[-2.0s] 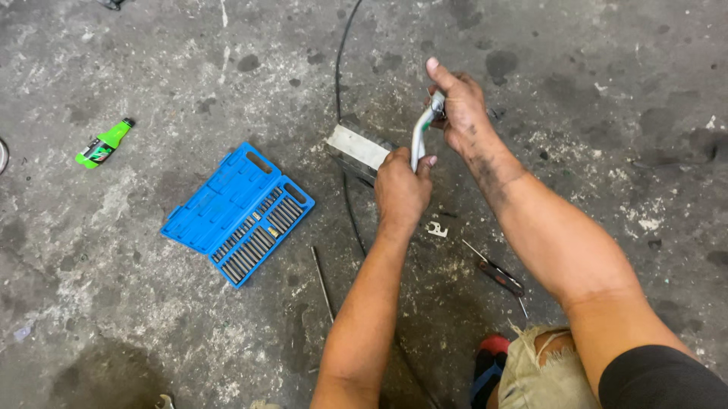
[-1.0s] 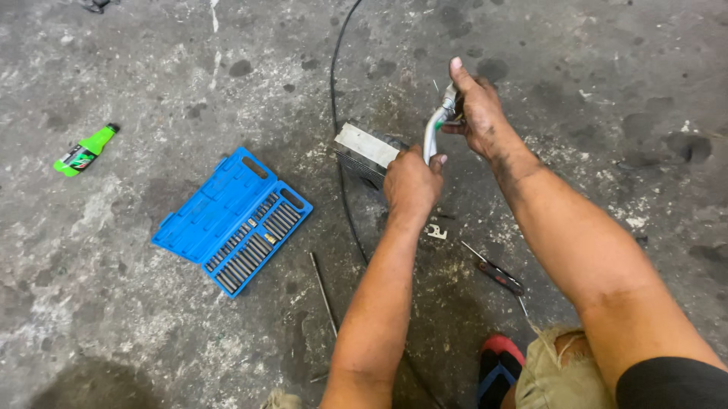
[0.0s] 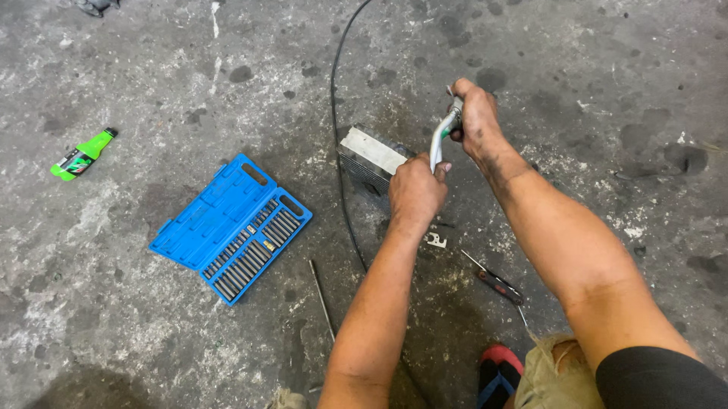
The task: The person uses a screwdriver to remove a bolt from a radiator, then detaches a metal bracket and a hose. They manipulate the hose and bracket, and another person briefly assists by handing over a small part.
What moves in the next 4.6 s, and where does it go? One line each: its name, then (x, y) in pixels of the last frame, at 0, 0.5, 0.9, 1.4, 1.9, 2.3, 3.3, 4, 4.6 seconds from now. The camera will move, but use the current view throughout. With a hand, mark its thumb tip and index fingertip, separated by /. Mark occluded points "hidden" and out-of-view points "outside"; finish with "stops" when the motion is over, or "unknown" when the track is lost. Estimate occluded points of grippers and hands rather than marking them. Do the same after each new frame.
left hand: (447, 166)/(433, 167) (444, 164)/(431, 165) (443, 161)/(426, 168) (440, 129)/(424, 131) (438, 132)/(423, 134) (438, 134)/(423, 134) (439, 129)/(426, 135) (437, 129)/(425, 135) (439, 140)/(426, 144)
right hand: (456, 84)/(449, 94) (453, 81)/(451, 96) (461, 68)/(450, 85) (475, 65)/(449, 95) (478, 68)/(456, 90) (471, 75)/(459, 90) (463, 62)/(447, 84) (464, 66)/(451, 87) outside

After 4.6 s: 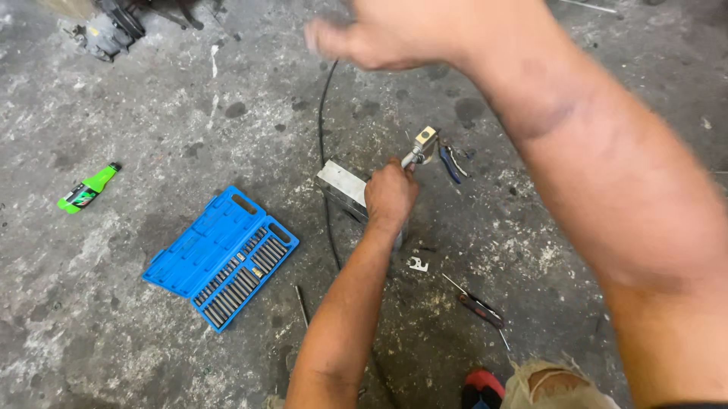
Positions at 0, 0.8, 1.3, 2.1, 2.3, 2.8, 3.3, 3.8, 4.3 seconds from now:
small aluminium radiator core with bent pipes: (361, 199) (362, 198) (361, 192) (361, 232) (384, 227) (385, 221) (386, 224) (387, 217) (387, 216)
metal valve block: (425, 137) (427, 132) (427, 124) (389, 133) (393, 132) (395, 122) (395, 126) (395, 117) (394, 117)
left hand: (411, 168)/(400, 172) (414, 164)/(409, 158) (411, 160)/(406, 148) (405, 170)/(379, 150) (377, 150)/(390, 154) (408, 121)/(393, 129) (380, 140)/(399, 146) (395, 156)/(386, 146) (402, 164)/(389, 149)
right hand: (329, 37)/(342, 22) (400, 205)/(403, 191) (398, 199)/(397, 186) (401, 223)/(401, 180) (409, 226)/(407, 184) (409, 202)/(412, 171) (408, 204)/(415, 173) (439, 175)/(427, 172) (424, 162)/(433, 167)

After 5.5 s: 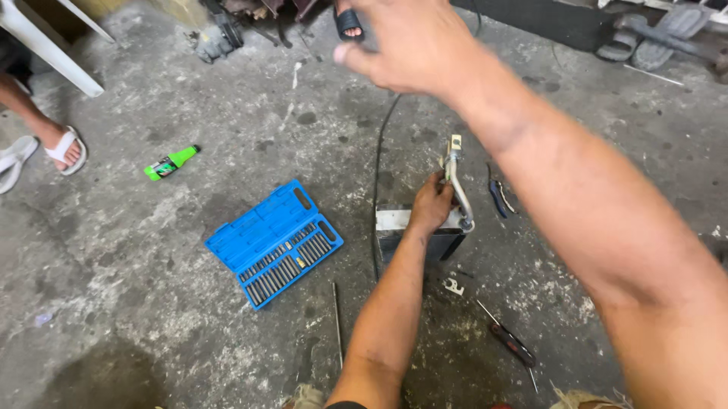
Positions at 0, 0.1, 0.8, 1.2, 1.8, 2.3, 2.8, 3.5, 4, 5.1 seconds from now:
small aluminium radiator core with bent pipes: (424, 231) (424, 228) (430, 237) (410, 240) (417, 237) (424, 232) (424, 230) (420, 238) (412, 241) (413, 237)
metal valve block: (455, 143) (451, 146) (457, 151) (457, 158) (454, 161) (457, 164) (457, 165) (458, 155) stops
left hand: (449, 184)/(445, 175) (446, 184)/(445, 174) (453, 193)/(454, 188) (450, 196)/(459, 193) (449, 187)/(459, 184) (452, 182)/(468, 188) (451, 182)/(467, 185) (446, 180)/(462, 187) (448, 181)/(460, 181) (450, 176)/(465, 177)
right hand: (358, 69)/(379, 37) (344, 92)/(372, 67) (464, 187)/(462, 182) (502, 146)/(485, 147) (459, 144)/(452, 144) (454, 148)/(444, 153) (453, 148)/(452, 153) (480, 158)/(477, 172) (480, 183)/(475, 198) (449, 186)/(463, 185)

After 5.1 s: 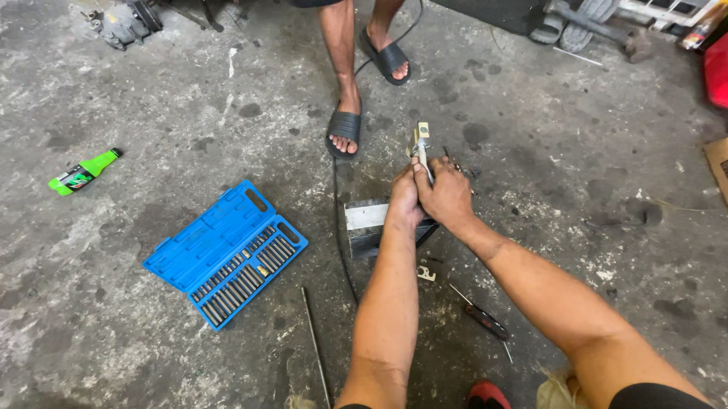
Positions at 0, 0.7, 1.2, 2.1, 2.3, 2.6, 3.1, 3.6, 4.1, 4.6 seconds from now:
metal valve block: (422, 132) (421, 132) (421, 135) (412, 138) stops

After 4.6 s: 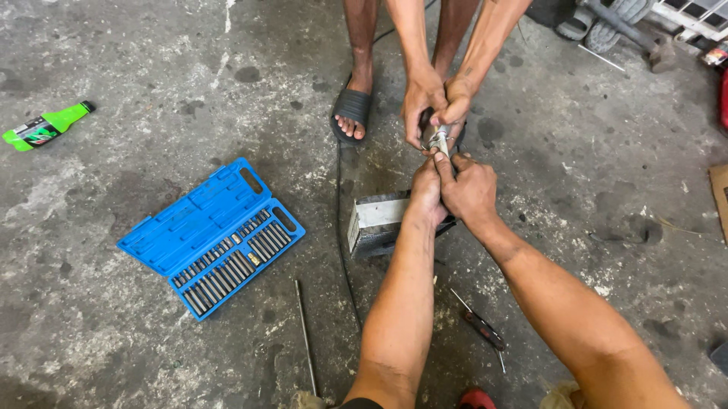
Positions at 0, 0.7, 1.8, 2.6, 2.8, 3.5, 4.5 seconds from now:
metal valve block: (438, 128) (442, 125) (418, 88) stops
left hand: (437, 147)/(457, 148) (434, 146)/(455, 148) (430, 150)/(453, 151) (428, 159)/(452, 156) stops
right hand: (438, 155)/(450, 167) (440, 154)/(449, 164) (435, 160)/(446, 170) (454, 143)/(453, 132) (443, 145)/(437, 138) stops

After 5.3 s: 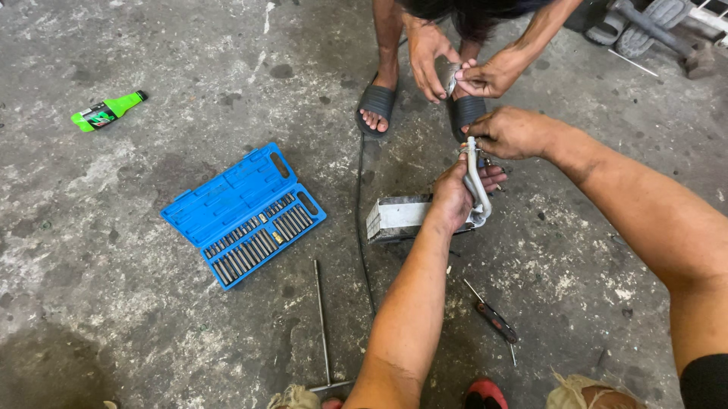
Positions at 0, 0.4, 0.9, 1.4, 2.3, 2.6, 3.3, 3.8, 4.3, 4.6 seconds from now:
small aluminium radiator core with bent pipes: (419, 216) (419, 216) (420, 216) (417, 214) (403, 222) (419, 214) (413, 212) stops
small red O-ring: hidden hidden (473, 104) (460, 113) (269, 205) stops
left hand: (460, 156)/(483, 154) (460, 156)/(485, 157) (459, 159)/(484, 160) (459, 155)/(484, 155) (460, 152)/(487, 154) (461, 153)/(483, 152) (455, 148)/(473, 152) (456, 145)/(473, 155) (455, 143)/(472, 146) (452, 143)/(471, 141)
right hand: (479, 146)/(464, 132) (476, 139)/(467, 132) (479, 102)/(477, 111) (464, 111)/(465, 120) (323, 180)/(319, 170) (489, 120)/(481, 112) (487, 200)/(484, 190) (486, 202)/(484, 191) (488, 203)/(485, 194) (489, 200)/(485, 184)

